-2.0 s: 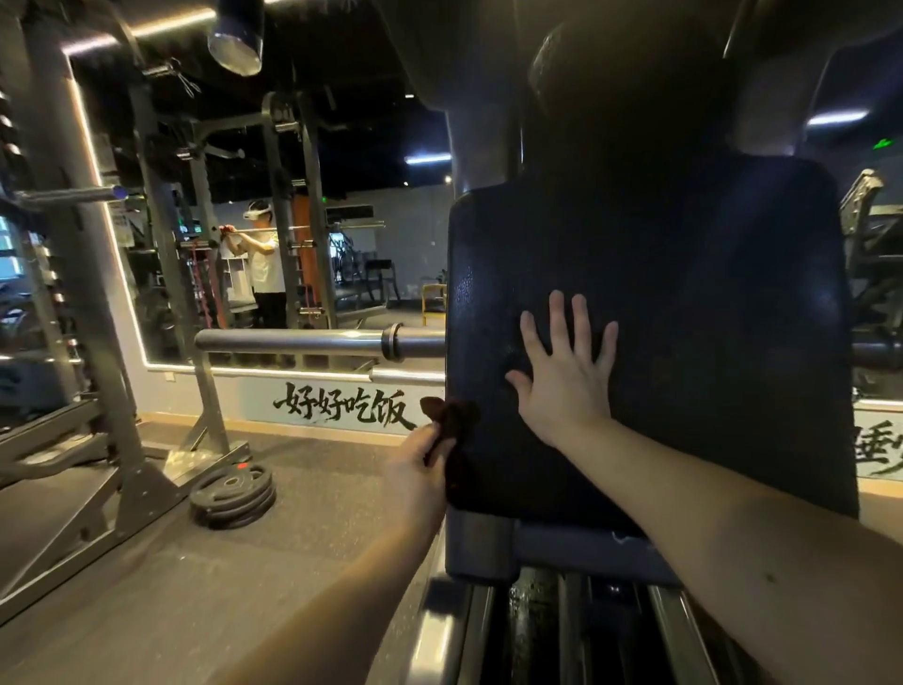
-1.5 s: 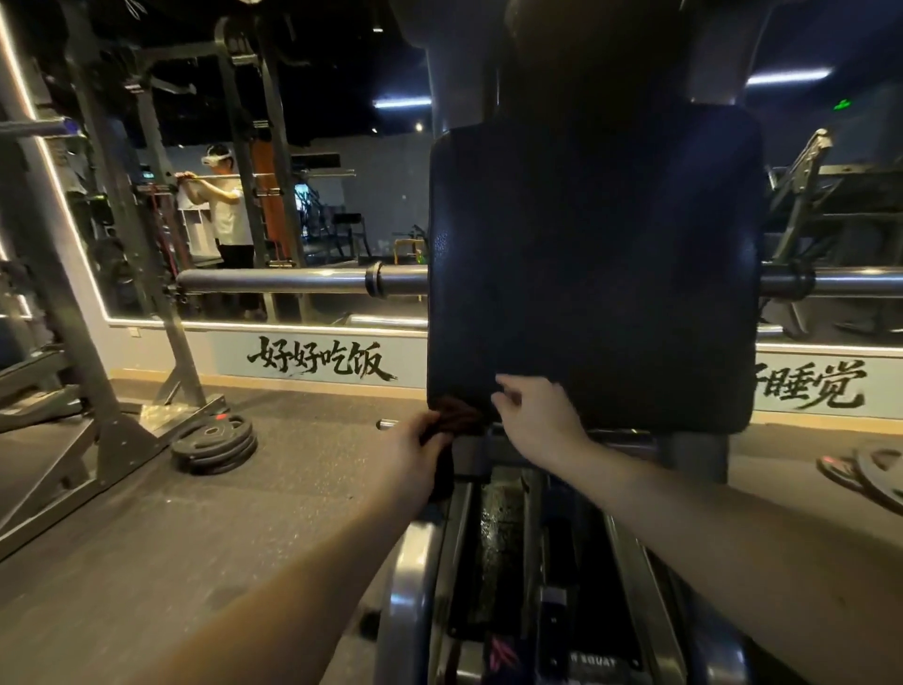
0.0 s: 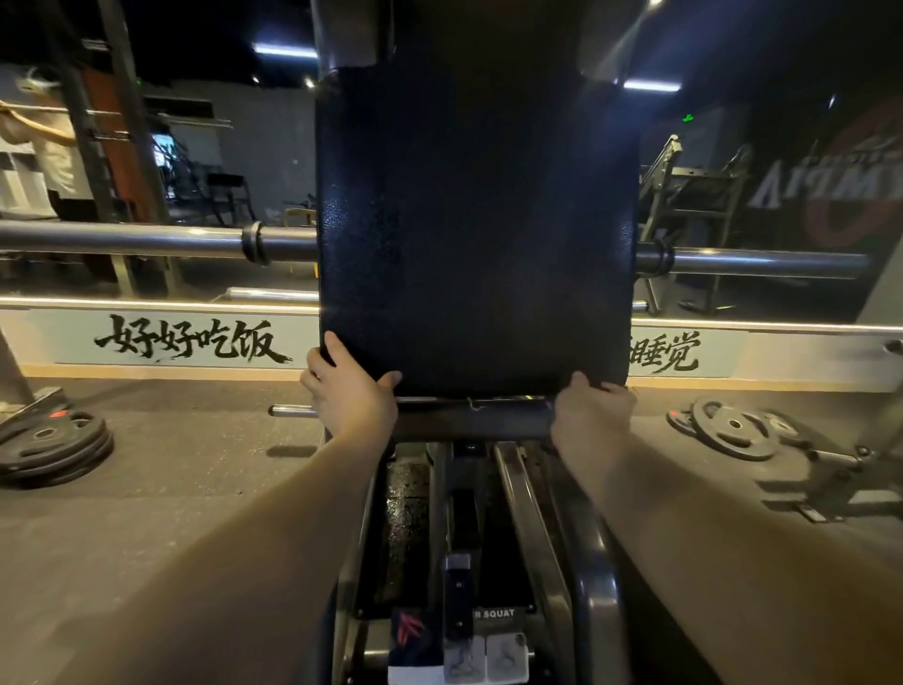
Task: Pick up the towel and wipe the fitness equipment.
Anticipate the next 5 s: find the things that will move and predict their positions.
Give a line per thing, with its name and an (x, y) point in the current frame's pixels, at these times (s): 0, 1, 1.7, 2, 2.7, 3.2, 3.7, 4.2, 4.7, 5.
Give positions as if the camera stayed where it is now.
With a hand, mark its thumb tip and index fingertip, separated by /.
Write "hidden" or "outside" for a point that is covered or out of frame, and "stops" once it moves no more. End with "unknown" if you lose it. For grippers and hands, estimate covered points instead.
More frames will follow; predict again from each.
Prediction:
dark reddish-brown towel: hidden (460, 353) (453, 448) (419, 600) outside outside hidden hidden hidden hidden
left hand: (394, 372)/(325, 333) (391, 368)/(351, 319) (433, 482)/(434, 438) (389, 606)/(395, 576) outside outside unknown
right hand: (582, 368)/(593, 379) (437, 369)/(441, 353) (464, 446)/(465, 434) (436, 549)/(425, 565) outside outside unknown

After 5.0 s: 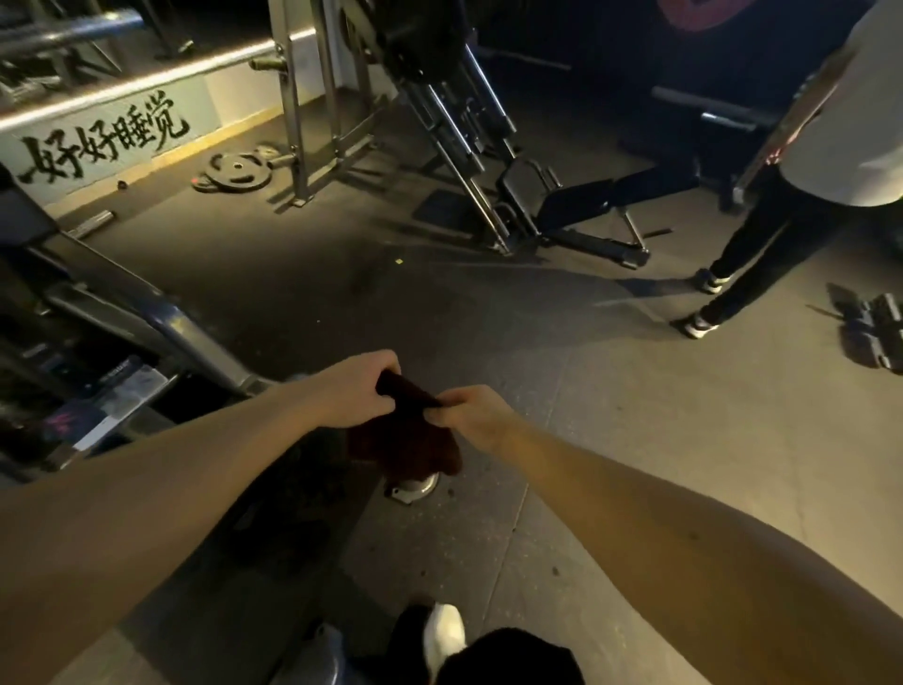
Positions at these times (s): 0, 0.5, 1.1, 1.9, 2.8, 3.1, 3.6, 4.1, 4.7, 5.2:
dark reddish-brown towel: (405, 434) (580, 381) (606, 268) (463, 211) (329, 157) (308, 175) (289, 210) (278, 249) (278, 342) (259, 380)
left hand: (394, 401)/(401, 388) (521, 372)/(513, 386) (585, 256)/(590, 266) (453, 218)/(460, 218) (323, 165)/(320, 163) (305, 175)/(293, 185) (288, 206)/(290, 208) (292, 249)/(283, 253) (290, 348)/(287, 361) (290, 373)/(284, 387)
right hand: (433, 415)/(423, 413) (578, 337)/(571, 342) (610, 226)/(604, 241) (462, 186)/(449, 182) (321, 147)/(321, 147) (304, 170)/(289, 180) (277, 211)/(282, 226) (273, 252)/(274, 262) (274, 342)/(277, 346) (263, 377)/(258, 385)

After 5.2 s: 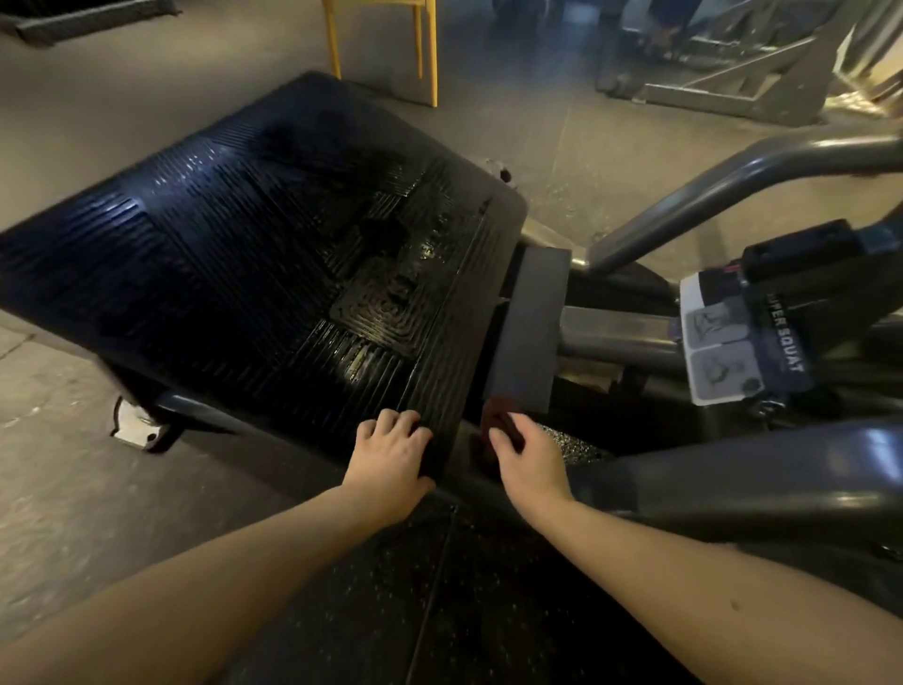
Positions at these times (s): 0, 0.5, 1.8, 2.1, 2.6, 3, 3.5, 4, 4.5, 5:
dark reddish-brown towel: (498, 424) (484, 430) (510, 442) (404, 394) (400, 363) (417, 412) (503, 360) (507, 313) (539, 247) (531, 323)
left hand: (436, 474)/(431, 424) (434, 479)/(433, 425) (418, 455)/(428, 414) (363, 437)/(356, 394) (340, 443)/(319, 391) (366, 426)/(350, 373) (446, 388)/(427, 340) (466, 369)/(450, 316) (466, 369)/(451, 313) (469, 366)/(453, 308)
right hand: (492, 431)/(494, 416) (476, 474)/(471, 457) (512, 420)/(513, 420) (401, 421)/(396, 401) (407, 385)/(398, 370) (420, 445)/(401, 432) (507, 344)/(503, 347) (510, 327)/(506, 319) (530, 257)/(531, 254) (511, 343)/(503, 331)

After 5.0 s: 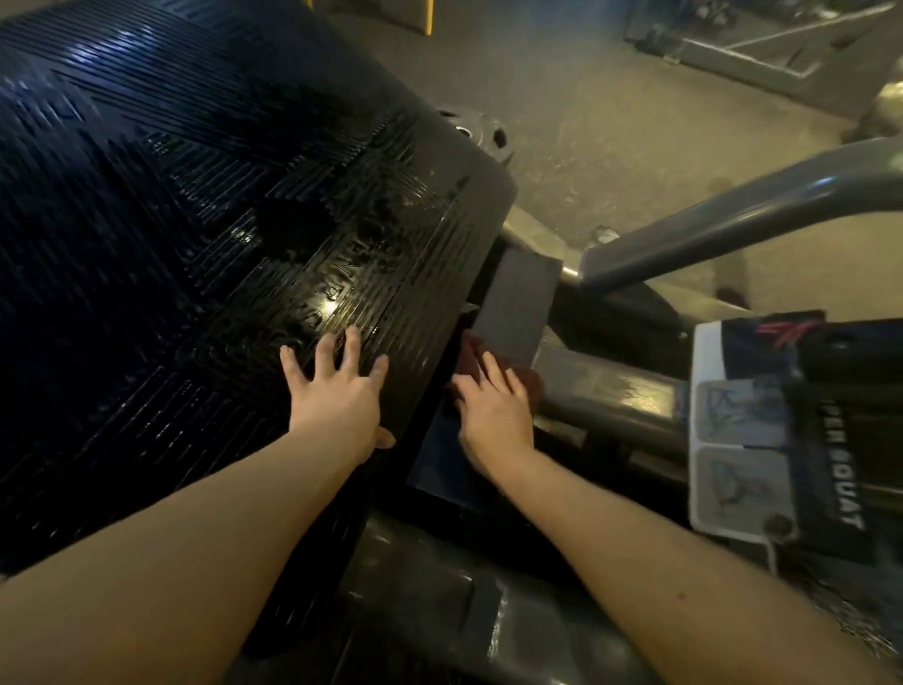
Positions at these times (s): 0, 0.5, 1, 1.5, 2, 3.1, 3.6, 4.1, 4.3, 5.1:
dark reddish-brown towel: (491, 370) (451, 448) (604, 377) (652, 403) (557, 353) (380, 440) (280, 496) (183, 523) (163, 582) (212, 484)
left hand: (393, 434)/(383, 344) (395, 433)/(382, 345) (398, 432)/(384, 345) (398, 431)/(383, 344) (398, 429)/(383, 345) (228, 555)/(223, 452) (132, 619)/(128, 507) (113, 568)/(118, 475) (106, 589)/(114, 580) (110, 553)/(108, 470)
right hand: (460, 397)/(454, 375) (420, 499)/(416, 474) (566, 393)/(569, 372) (621, 424)/(644, 386) (537, 376)/(545, 347) (361, 411)/(366, 384) (270, 550)/(252, 506) (187, 484)/(155, 481) (103, 550)/(116, 532) (194, 522)/(218, 446)

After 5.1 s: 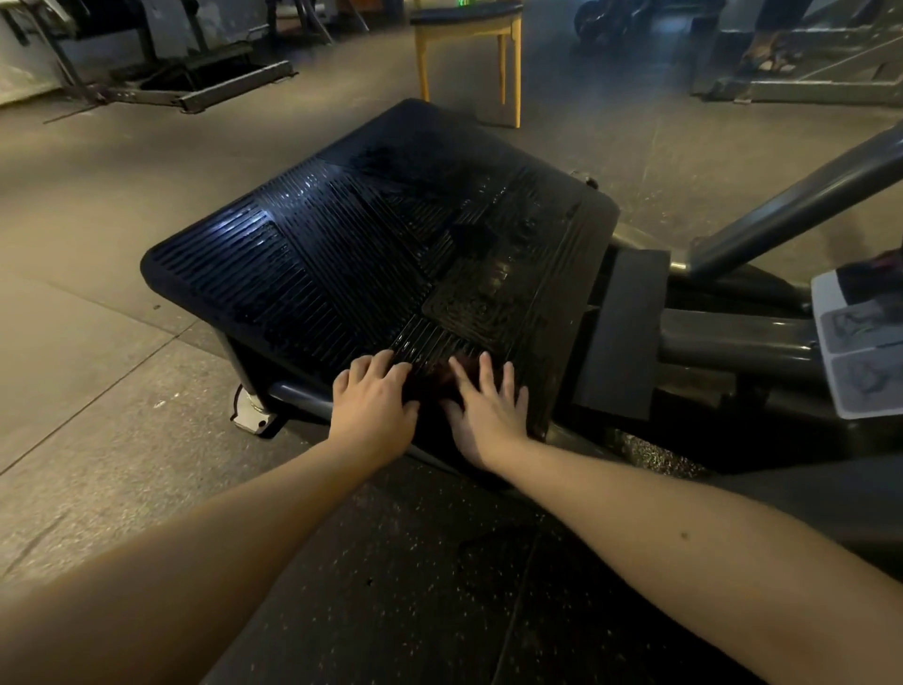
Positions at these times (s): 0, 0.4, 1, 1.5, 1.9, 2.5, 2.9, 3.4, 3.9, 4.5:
dark reddish-brown towel: (454, 379) (479, 351) (479, 361) (504, 319) (520, 350) (539, 289) (530, 309) (510, 278) (483, 299) (426, 425)
left hand: (417, 396)/(409, 355) (419, 406)/(404, 355) (409, 403)/(403, 357) (465, 347)/(454, 305) (465, 367)/(457, 315) (479, 347)/(466, 295) (473, 342)/(461, 295) (427, 335)/(397, 288) (413, 330)/(394, 287) (356, 366)/(340, 323)
right hand: (447, 399)/(455, 357) (479, 361)/(482, 332) (486, 366)/(480, 340) (519, 330)/(517, 311) (492, 366)/(499, 337) (541, 287)/(544, 272) (525, 322)/(523, 310) (506, 277)/(505, 263) (492, 302)/(482, 281) (432, 451)/(409, 447)

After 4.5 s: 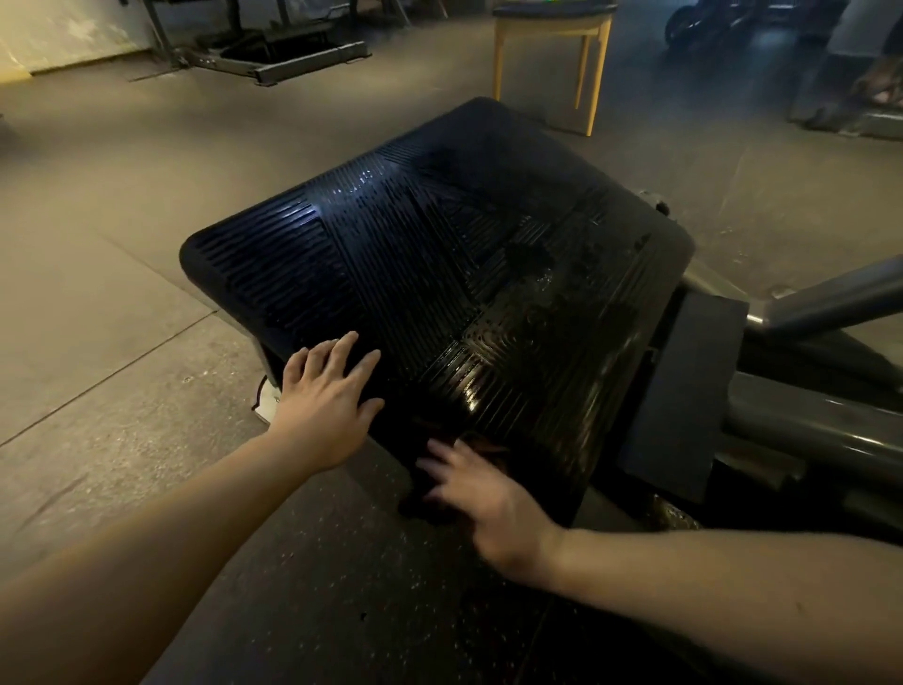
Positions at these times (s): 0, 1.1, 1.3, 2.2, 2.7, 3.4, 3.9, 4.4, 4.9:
dark reddish-brown towel: (449, 472) (482, 307) (431, 348) (469, 291) (458, 292) (406, 363) (360, 416) (334, 464) (282, 509)
left hand: (383, 393)/(374, 341) (355, 370)/(341, 324) (364, 336)/(355, 295) (423, 331)/(399, 276) (420, 331)/(398, 278) (334, 385)/(314, 333) (360, 447)/(347, 386) (289, 443)/(293, 443) (261, 427)/(257, 424)
right hand: (452, 503)/(427, 494) (478, 321)/(476, 295) (429, 401)/(416, 380) (445, 318)/(439, 305) (463, 304)/(460, 276) (416, 394)/(398, 367) (357, 396)/(336, 404) (359, 465)/(333, 410) (317, 492)/(327, 522)

